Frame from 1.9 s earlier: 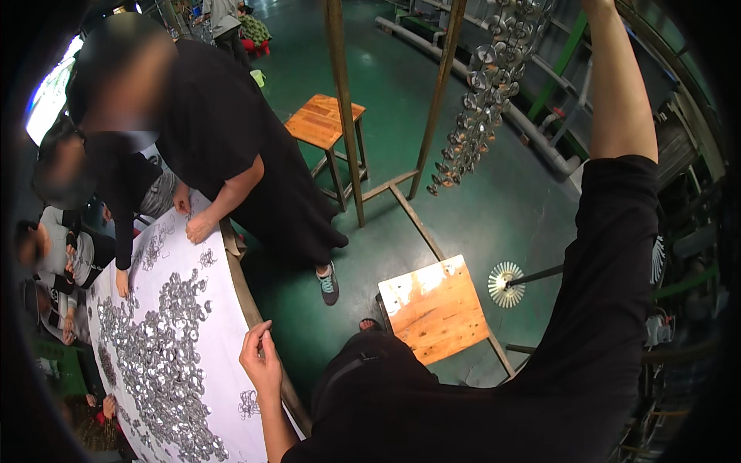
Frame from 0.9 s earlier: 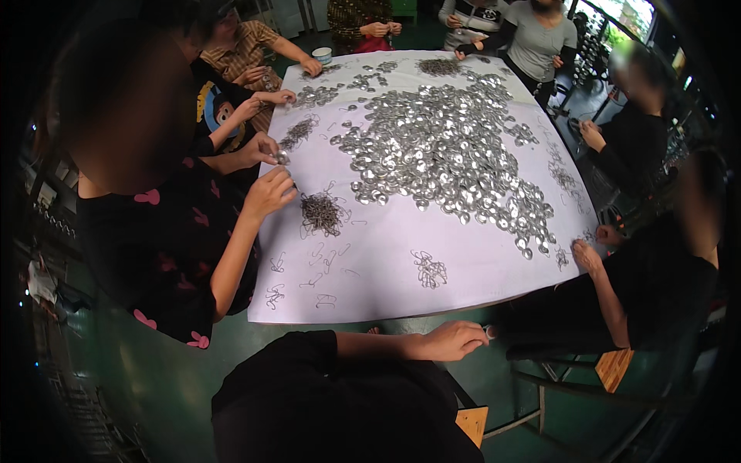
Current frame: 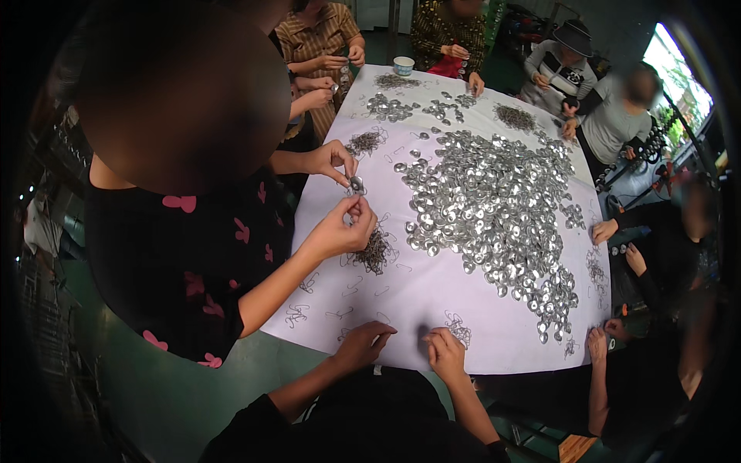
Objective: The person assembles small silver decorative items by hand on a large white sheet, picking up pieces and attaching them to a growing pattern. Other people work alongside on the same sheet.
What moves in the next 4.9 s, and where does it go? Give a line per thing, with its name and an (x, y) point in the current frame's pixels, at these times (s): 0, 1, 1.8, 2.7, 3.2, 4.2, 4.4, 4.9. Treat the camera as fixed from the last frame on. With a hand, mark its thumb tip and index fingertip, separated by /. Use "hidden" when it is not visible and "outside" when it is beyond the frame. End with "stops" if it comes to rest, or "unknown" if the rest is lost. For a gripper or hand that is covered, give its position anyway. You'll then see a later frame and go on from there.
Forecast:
tangled pile of wire hooks: (370, 250) (365, 241) (389, 253) (381, 248) stops
wire S-hook: hidden hidden hidden hidden (388, 315) (365, 313) (375, 308) (378, 311)
left hand: (389, 336)/(394, 332) (395, 334)/(398, 327) (351, 339)/(356, 333) (320, 321)/(320, 314) (341, 337)/(336, 334) (326, 323)/(324, 319) (302, 313)/(300, 310) (303, 298)/(298, 296)
right hand: (431, 344)/(429, 341) (375, 256)/(377, 232) (398, 262)/(403, 241) (359, 304)/(361, 301) (394, 306)/(395, 308) (369, 316)/(371, 316) (377, 311)/(378, 312) (379, 315)/(380, 315)

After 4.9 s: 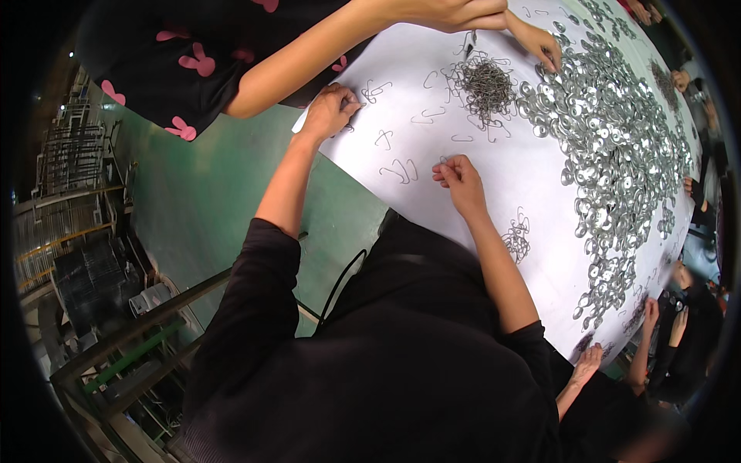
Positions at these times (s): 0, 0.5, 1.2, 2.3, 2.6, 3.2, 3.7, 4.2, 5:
wire S-hook: (443, 161) (444, 161) (443, 161) (442, 164) (445, 161) (445, 162) (452, 162) (466, 159) (554, 251)
small cluster of wire hooks: (374, 90) (375, 90) (373, 92) (382, 130) (386, 138) stops
left hand: (359, 108)/(355, 103) (357, 89)/(363, 81) (362, 96)/(359, 85) (376, 125)/(369, 120) (372, 144)/(370, 134) (352, 119)/(335, 101) (363, 108)/(355, 98) (401, 174)/(406, 162) (522, 173)/(536, 171)
right hand: (443, 167)/(444, 168) (443, 167)/(444, 168) (443, 167)/(445, 168) (442, 171)/(444, 171) (445, 168)/(446, 168) (445, 168)/(446, 168) (454, 169)/(453, 168) (470, 165)/(463, 160) (556, 254)/(552, 253)

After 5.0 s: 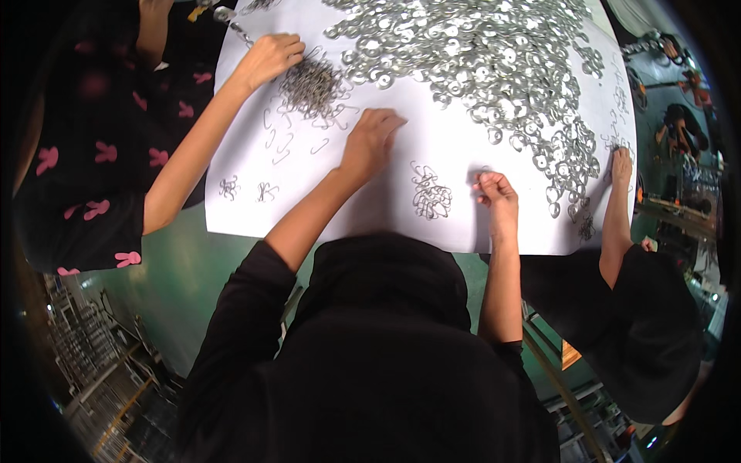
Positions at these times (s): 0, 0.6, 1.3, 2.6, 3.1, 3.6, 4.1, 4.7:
wire S-hook: (480, 172) (461, 178) (452, 123) (452, 149) (470, 142) hidden hidden hidden
chain of silver discs and hooks: hidden hidden hidden (440, 152) (460, 148) (407, 139) (352, 155) (292, 177)
left hand: (390, 132)/(400, 120) (422, 176)/(435, 160) (415, 104)/(420, 87) (434, 156)/(433, 154) (408, 130)/(409, 120) (401, 132)/(400, 127) (337, 156)/(335, 144) (290, 184)/(290, 165)
right hand: (483, 174)/(480, 176) (460, 180)/(460, 183) (448, 134)/(451, 132) (457, 147)/(456, 150) (469, 147)/(472, 148) (414, 143)/(418, 141) (365, 162)/(363, 151) (342, 153)/(343, 147)

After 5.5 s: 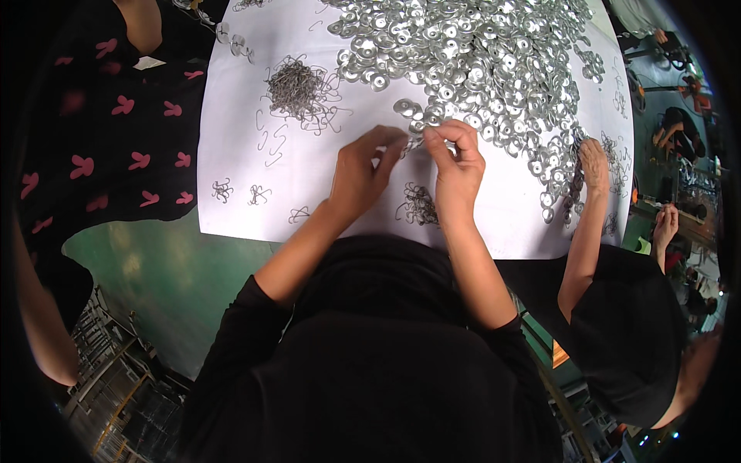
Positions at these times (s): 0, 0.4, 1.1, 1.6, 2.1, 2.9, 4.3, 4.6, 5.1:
chain of silver discs and hooks: (413, 141) (438, 143) (406, 134) (344, 146) (239, 204) (391, 150) (336, 123) (253, 133) (278, 142)
left hand: (400, 143)/(398, 135) (407, 112)/(398, 104) (398, 122)/(394, 121) (333, 148)/(330, 144) (236, 211)/(232, 208) (379, 158)/(379, 152) (321, 131)/(316, 119) (233, 150)/(224, 139) (266, 155)/(261, 146)
right hand: (423, 133)/(429, 135) (444, 135)/(452, 135) (408, 140)/(414, 140) (359, 135)/(364, 133) (292, 142)/(295, 140) (397, 146)/(402, 141) (387, 112)/(388, 109) (341, 114)/(342, 111) (357, 117)/(354, 119)

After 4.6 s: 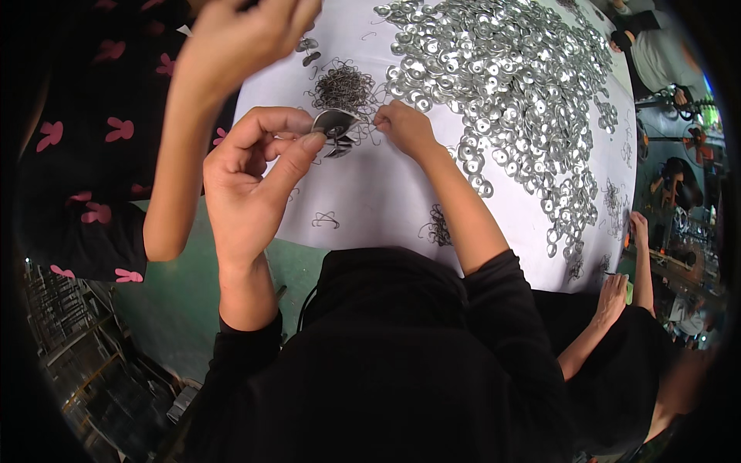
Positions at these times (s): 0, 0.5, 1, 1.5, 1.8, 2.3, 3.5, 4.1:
chain of silver discs and hooks: (336, 131) (347, 145) (436, 150) (514, 173) (507, 182) (464, 144) (422, 153) (535, 196)
left hand: (309, 143)/(302, 129) (333, 156)/(328, 146) (421, 161)/(418, 151) (452, 158)/(446, 145) (437, 154)/(432, 142) (457, 134)/(452, 126) (400, 157)/(396, 140) (515, 201)/(516, 192)
right hand: (375, 128)/(376, 125) (407, 136)/(403, 137) (448, 148)/(450, 143) (534, 172)/(538, 168) (527, 178)/(531, 176) (467, 157)/(474, 155) (490, 134)/(486, 125) (550, 189)/(556, 189)

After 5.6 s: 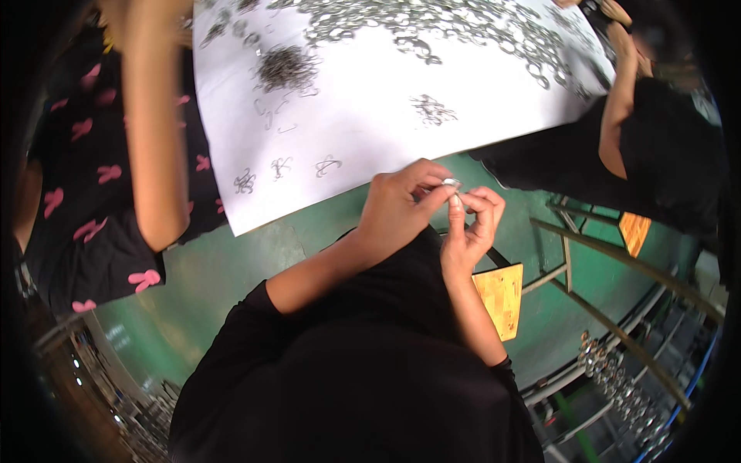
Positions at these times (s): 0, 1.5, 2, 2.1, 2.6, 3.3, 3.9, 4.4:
left hand: (446, 189)/(447, 176) (379, 225)/(375, 217) (380, 223)/(377, 218) (380, 223)/(378, 218) (377, 224)/(375, 219) (372, 227)/(370, 220) (380, 225)/(378, 219) (387, 226)/(385, 220)
right hand: (450, 198)/(459, 198) (306, 132)/(301, 123) (284, 130)/(286, 129) (286, 120)/(288, 121) (314, 104)/(312, 104) (260, 170)/(261, 167) (292, 151)/(295, 145) (292, 163)/(290, 164)

